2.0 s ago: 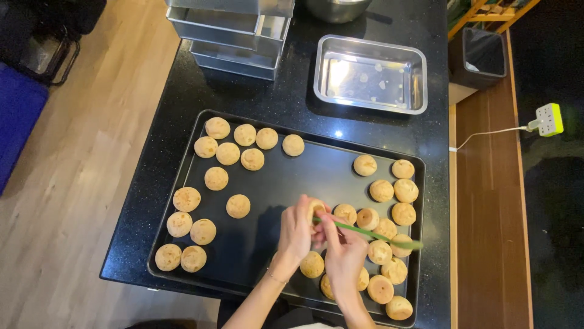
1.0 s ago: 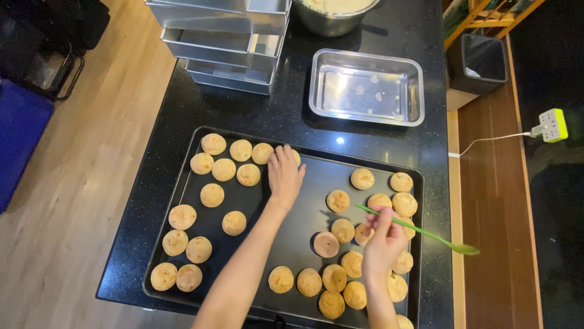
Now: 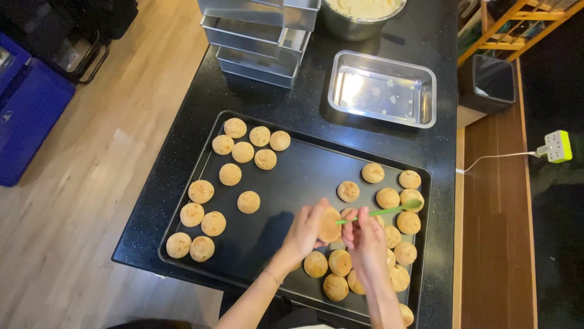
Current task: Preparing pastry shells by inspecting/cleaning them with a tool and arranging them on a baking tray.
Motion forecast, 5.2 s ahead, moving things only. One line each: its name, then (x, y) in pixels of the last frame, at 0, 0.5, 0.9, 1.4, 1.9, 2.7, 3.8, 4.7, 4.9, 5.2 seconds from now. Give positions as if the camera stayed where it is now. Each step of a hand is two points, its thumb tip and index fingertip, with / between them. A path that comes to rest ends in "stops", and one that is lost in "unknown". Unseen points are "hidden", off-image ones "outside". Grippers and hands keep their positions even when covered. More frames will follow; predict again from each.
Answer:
green long-handled spoon: (381, 212) (377, 211) (341, 245) (325, 259) (378, 268) (298, 266) (314, 242) (318, 252) (340, 249) (344, 244)
round pastry shell: (248, 202) (251, 198) (277, 242) (272, 278) (302, 278) stops
round pastry shell: (202, 249) (202, 249) (202, 249) (202, 249) (202, 249) (245, 249) (270, 275) stops
round pastry shell: (178, 245) (178, 245) (178, 245) (178, 245) (178, 245) (178, 245) (180, 242) (254, 268) (240, 263) (226, 258)
left hand: (323, 200)/(333, 222) (269, 207)/(261, 186) (259, 219)/(289, 232) (261, 246)/(289, 263) (300, 234)/(296, 238) (219, 237)/(250, 243) (188, 254)/(177, 233) (241, 245)/(263, 258) (254, 250)/(254, 249) (225, 240)/(218, 217)
right hand: (367, 210)/(350, 219) (345, 211)/(335, 216) (300, 237)/(290, 241) (283, 266)/(277, 270) (341, 250)/(330, 251) (254, 258)/(246, 262) (281, 242)/(269, 246) (282, 252)/(269, 260) (314, 246)/(300, 255) (314, 241)/(301, 246)

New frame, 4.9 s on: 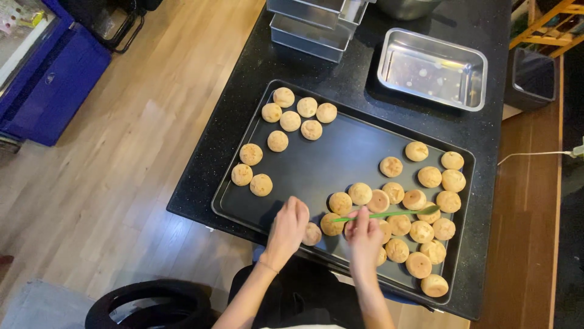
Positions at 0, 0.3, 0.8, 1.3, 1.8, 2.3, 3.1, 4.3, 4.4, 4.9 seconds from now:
green long-handled spoon: (387, 214) (394, 207) (362, 220) (373, 211) (399, 211) (355, 207) (377, 194) (408, 149) (416, 159) (391, 160)
round pastry shell: (295, 211) (278, 205) stops
round pastry shell: (261, 185) (262, 184) (298, 210) (320, 211) (318, 195) stops
round pastry shell: (242, 175) (242, 175) (242, 175) (242, 175) (242, 176) (292, 204) (301, 210) stops
round pastry shell: (251, 154) (251, 154) (251, 154) (251, 154) (251, 154) (251, 154) (251, 154) (362, 155) (371, 156) (379, 158)
round pastry shell: (277, 141) (277, 141) (277, 141) (277, 141) (277, 141) (277, 141) (277, 141) (277, 141) (277, 141) (307, 155)
left hand: (304, 207)/(302, 208) (275, 197)/(271, 175) (278, 191)/(305, 202) (317, 198)/(326, 209) (266, 176)/(250, 156) (274, 188)/(300, 195) (293, 177)/(279, 167) (373, 161)/(368, 169) (379, 159)/(366, 164) (300, 135)/(311, 141)
right hand: (361, 209)/(346, 217) (364, 202)/(350, 208) (321, 210)/(312, 214) (353, 204)/(335, 208) (365, 199)/(351, 199) (317, 201)/(307, 205) (345, 191)/(335, 194) (385, 158)/(380, 167) (391, 154)/(388, 158) (361, 152)/(347, 156)

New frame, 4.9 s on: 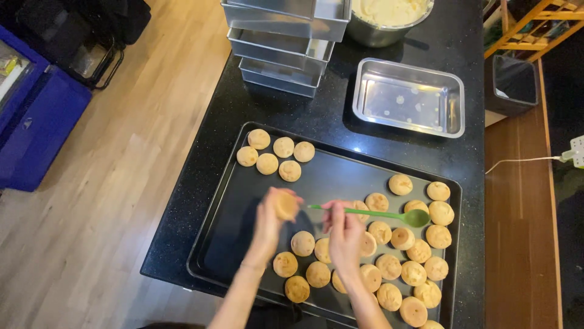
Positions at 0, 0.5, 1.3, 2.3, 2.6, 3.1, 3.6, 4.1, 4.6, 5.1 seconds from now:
green long-handled spoon: (370, 213) (376, 218) (393, 211) (393, 205) (394, 199) (389, 246) (398, 236) (388, 221) (406, 216) (371, 230)
round pastry shell: (285, 205) (323, 220) (327, 216) stops
round pastry shell: (290, 171) (290, 171) (303, 179) (296, 206) (294, 215) stops
round pastry shell: (304, 152) (304, 152) (304, 152) (304, 152) (303, 149) (331, 211) (337, 210) (339, 208) (343, 155) (343, 155)
round pastry shell: (267, 164) (267, 164) (267, 164) (267, 164) (267, 164) (267, 164) (267, 164) (267, 164) (271, 163) (321, 214)
left hand: (274, 189)/(287, 191) (316, 198)/(331, 216) (310, 180)/(305, 170) (335, 202)/(315, 202) (311, 159)/(308, 140) (314, 195)/(336, 209) (323, 197)/(344, 210) (332, 197)/(339, 202) (281, 170)/(271, 154) (309, 196)/(323, 211)
right hand: (338, 205)/(324, 209) (341, 215)/(328, 220) (358, 200)/(345, 202) (367, 205)/(354, 217) (363, 197)/(349, 203) (348, 225)/(339, 228) (353, 219)/(342, 222) (360, 210)/(349, 212) (373, 206)/(359, 207) (333, 214)/(327, 215)

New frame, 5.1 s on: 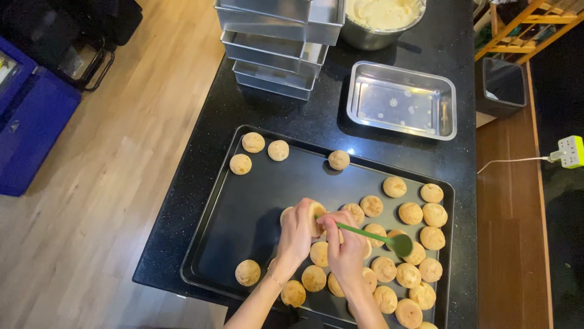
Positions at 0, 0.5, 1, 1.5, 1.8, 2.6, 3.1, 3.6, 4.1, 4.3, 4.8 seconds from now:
green long-handled spoon: (367, 234) (377, 221) (406, 215) (391, 224) (375, 227) (407, 212) (357, 224) (371, 226) (392, 210) (377, 219) (331, 252)
round pastry shell: (316, 218) (330, 214) (324, 186) (340, 190) stops
round pastry shell: (278, 150) (278, 150) (278, 150) (312, 187) (324, 208) (318, 195) stops
round pastry shell: (240, 164) (240, 164) (240, 164) (240, 164) (240, 164) (240, 164) (299, 213) (312, 213) (306, 195) stops
round pastry shell: (253, 142) (253, 142) (253, 142) (253, 142) (253, 142) (253, 142) (253, 142) (253, 142) (256, 141) (263, 158) (274, 262)
left hand: (304, 200)/(318, 215) (320, 191)/(326, 218) (332, 181)/(320, 182) (302, 176)/(307, 174) (312, 194)/(329, 210) (288, 167)/(272, 155) (281, 194)/(309, 208) (303, 199)/(313, 201) (267, 150)/(250, 133) (272, 160)/(263, 152) (266, 234)/(280, 249)
right hand: (329, 218)/(322, 219) (361, 210)/(344, 212) (387, 205)/(370, 210) (355, 203)/(340, 205) (332, 214)/(324, 219) (378, 200)/(362, 205) (322, 215)/(312, 219) (337, 212)/(322, 215) (360, 203)/(345, 207) (343, 205)/(328, 207) (285, 253)/(280, 255)

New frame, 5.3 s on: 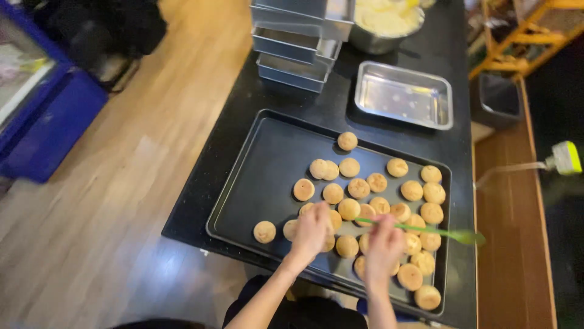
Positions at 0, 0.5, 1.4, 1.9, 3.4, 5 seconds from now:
green long-handled spoon: (422, 229) (330, 222) outside outside (548, 258) hidden
left hand: (321, 204)/(324, 208) outside/(256, 325) unknown
right hand: (390, 217)/(374, 221) (322, 222)/(311, 222) outside unknown

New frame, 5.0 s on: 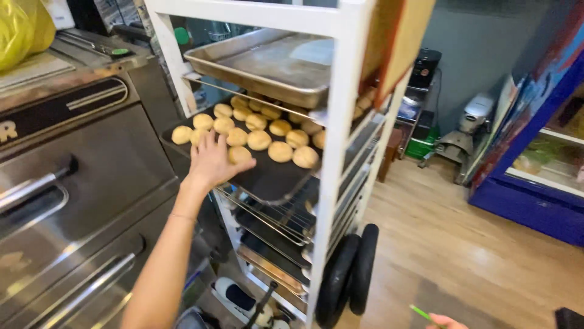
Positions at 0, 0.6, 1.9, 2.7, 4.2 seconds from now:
green long-handled spoon: hidden (409, 298) outside outside (392, 302)
handful of round pastry shells: hidden (268, 156) outside outside hidden
left hand: (249, 154)/(225, 127) (269, 170)/(270, 148) outside outside (195, 122)/(184, 112)

